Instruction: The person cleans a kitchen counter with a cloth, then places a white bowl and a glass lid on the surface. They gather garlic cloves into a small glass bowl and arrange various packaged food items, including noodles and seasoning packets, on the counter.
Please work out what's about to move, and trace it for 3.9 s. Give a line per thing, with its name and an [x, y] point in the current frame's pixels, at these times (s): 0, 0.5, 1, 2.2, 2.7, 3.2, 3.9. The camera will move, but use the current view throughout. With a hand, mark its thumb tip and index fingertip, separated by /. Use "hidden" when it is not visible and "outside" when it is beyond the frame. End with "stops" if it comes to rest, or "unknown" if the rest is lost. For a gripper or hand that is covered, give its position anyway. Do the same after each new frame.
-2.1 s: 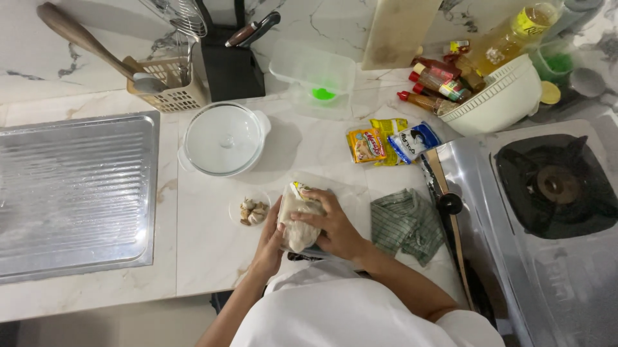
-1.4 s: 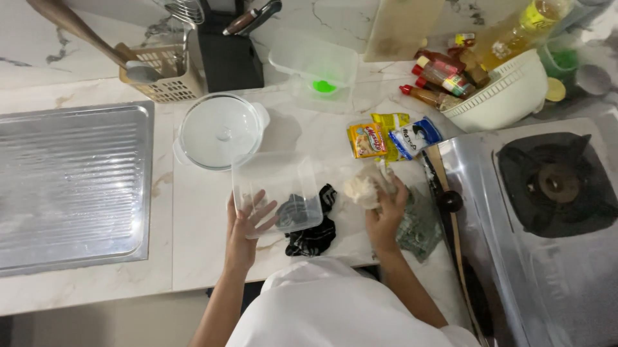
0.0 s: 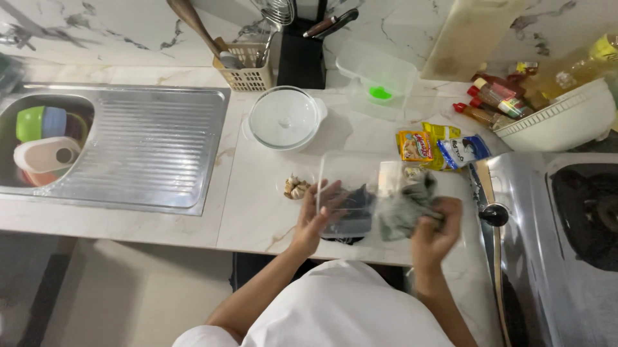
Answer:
clear rectangular plastic container: [353, 195] [307, 250] [261, 291] [348, 258] [299, 293] [250, 338] [270, 298]
green checked cloth: [409, 207] [271, 272] [254, 331] [346, 269] [254, 318] outside [342, 233]
black striped cloth: [348, 214] [348, 214] [331, 204] [553, 316] stops
left hand: [323, 210]/[322, 182] [290, 273]/[273, 249] [237, 328]/[236, 294] [314, 266]/[311, 244] [285, 312]/[266, 281] outside/[213, 334] [243, 323]/[244, 292]
right hand: [420, 217]/[430, 212] [290, 239]/[293, 224] [332, 221]/[330, 207] [396, 277]/[395, 265] [271, 300]/[266, 276] [240, 311]/[216, 298] [362, 205]/[377, 182]

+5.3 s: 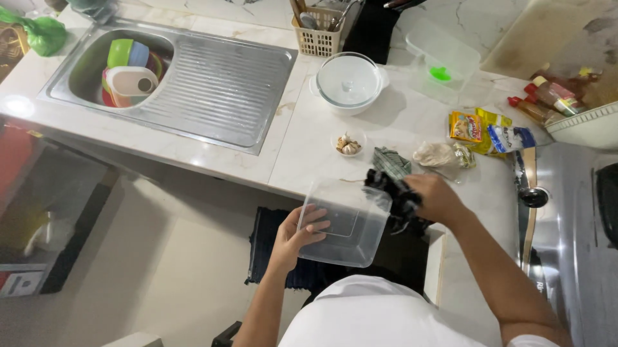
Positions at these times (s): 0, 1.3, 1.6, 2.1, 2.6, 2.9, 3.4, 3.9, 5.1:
clear rectangular plastic container: [344, 224] [364, 145] [369, 132] [375, 138] [373, 164] [382, 142] [366, 158] [361, 178] [320, 153]
black striped cloth: [396, 200] [383, 163] [394, 151] [402, 149] [397, 162] [431, 118] [399, 125] [377, 155] [354, 171]
left hand: [314, 226]/[314, 205] [364, 175]/[340, 127] [366, 136]/[370, 124] [373, 130]/[378, 118] [384, 99]/[386, 106] [379, 171]/[358, 140] [379, 174]/[351, 169] [361, 190]/[341, 180] [286, 183]/[301, 187]
right hand: [413, 202]/[405, 180] [363, 172]/[362, 156] [370, 164]/[368, 150] [376, 156]/[372, 149] [386, 171]/[390, 160] [423, 139]/[414, 125] [376, 139]/[385, 136] [354, 189]/[372, 183] [334, 196]/[333, 179]

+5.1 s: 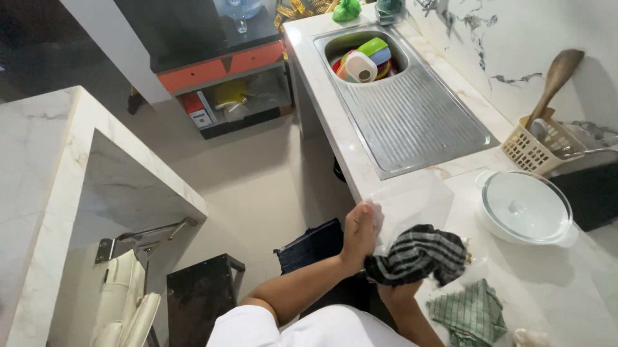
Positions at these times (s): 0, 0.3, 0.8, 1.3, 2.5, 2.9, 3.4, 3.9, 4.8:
clear rectangular plastic container: [409, 214] [413, 240] [414, 263] [418, 246] [403, 238] [413, 233] [414, 245] [418, 247] [381, 228]
black striped cloth: [420, 255] [464, 239] [434, 289] [415, 260] [400, 226] [417, 233] [421, 233] [402, 263] [378, 213]
left hand: [362, 206]/[369, 222] [370, 221]/[373, 238] [387, 199]/[400, 215] [402, 244]/[403, 225] [388, 248]/[397, 219] [396, 246]/[400, 213] [412, 242]/[409, 222] [409, 240]/[413, 226] [373, 227]/[371, 209]
right hand: [386, 258]/[399, 247] [492, 227]/[478, 236] [427, 306]/[429, 281] [383, 285]/[396, 271] [387, 255]/[397, 226] [409, 248]/[420, 237] [414, 236]/[425, 219] [395, 261]/[400, 245] [373, 222]/[378, 208]

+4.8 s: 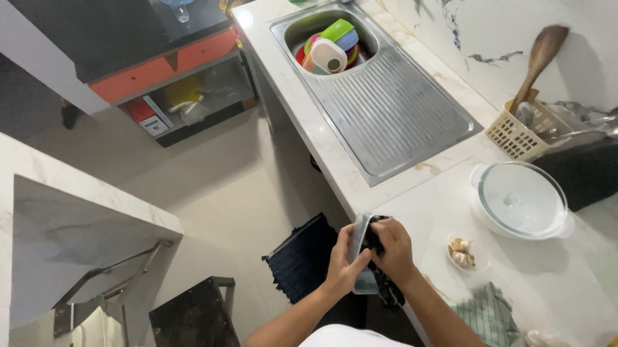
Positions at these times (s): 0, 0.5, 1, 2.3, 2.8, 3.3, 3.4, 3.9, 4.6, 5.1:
clear rectangular plastic container: [379, 251] [331, 174] [324, 143] [505, 283] [491, 305] [491, 295] [500, 294] [544, 303] stops
knotted bag of beige powder: [543, 340] [543, 340] [543, 340] [543, 340] [543, 340] [518, 332] [525, 333] outside [594, 327] [523, 271]
black striped cloth: [380, 253] [317, 165] [305, 120] outside outside stops
left hand: [370, 252]/[365, 228] [325, 179]/[322, 167] [312, 149]/[311, 140] [458, 251]/[454, 231] [448, 266]/[448, 249] [443, 254]/[442, 240] [457, 260]/[455, 246] [508, 274]/[497, 258] [494, 286]/[484, 257] [483, 289]/[491, 259]
right hand: [368, 242]/[372, 228] [319, 196]/[321, 188] [308, 167]/[307, 143] outside outside [503, 330]/[530, 316] [507, 328]/[525, 324] outside outside [547, 273]/[549, 270]

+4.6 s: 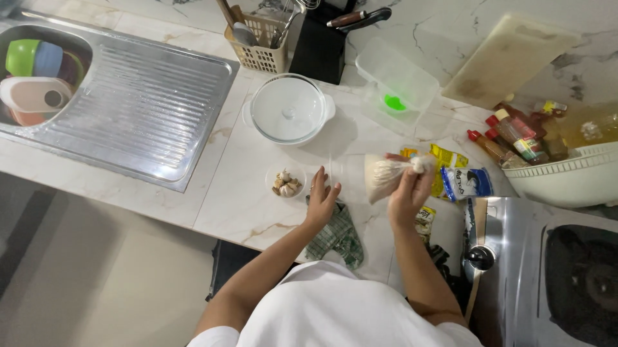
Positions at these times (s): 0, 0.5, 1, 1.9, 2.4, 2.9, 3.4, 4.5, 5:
knotted bag of beige powder: [388, 175] [344, 161] stops
yellow food packet: [446, 164] [446, 164] [446, 164] [446, 164] [446, 164] [443, 162] [447, 153] [357, 185] [346, 193]
left hand: [338, 186]/[322, 167] [335, 193]/[326, 166] [336, 192]/[329, 165] [336, 198]/[325, 167] [341, 199]/[325, 169] [339, 198]/[324, 170] [338, 197]/[324, 171] [336, 205]/[320, 170] [340, 208]/[338, 182]
right hand: [414, 168]/[417, 155] [354, 152]/[355, 148] [350, 161]/[373, 138] [338, 169]/[337, 145] [412, 144]/[424, 133] [438, 165]/[462, 143] [442, 152]/[468, 141] [361, 194]/[361, 171] [347, 209]/[346, 179]

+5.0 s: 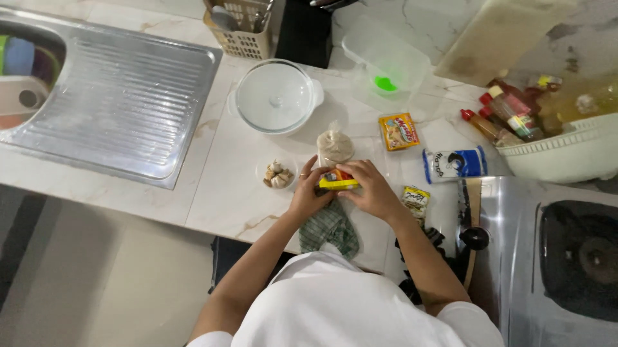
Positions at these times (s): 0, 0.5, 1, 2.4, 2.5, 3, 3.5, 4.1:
knotted bag of beige powder: [335, 146] [335, 146] [335, 146] [335, 146] [335, 146] [336, 143] [343, 149] [342, 134]
blue and white packet: [455, 164] [457, 165] [455, 171] [387, 150] [385, 147] [407, 136] [412, 173] [357, 139]
left hand: [333, 195]/[330, 169] [335, 193]/[332, 173] [339, 193]/[335, 168] [340, 197]/[338, 166] [340, 197]/[338, 165] [314, 158]/[330, 134] [331, 151]/[347, 135] [347, 133]/[338, 127]
right hand: [340, 196]/[338, 165] [443, 176]/[440, 148] [451, 175]/[442, 166] [385, 157]/[401, 141] [384, 156]/[399, 141] [408, 144]/[430, 133] [423, 177]/[424, 161] [358, 152]/[373, 140]

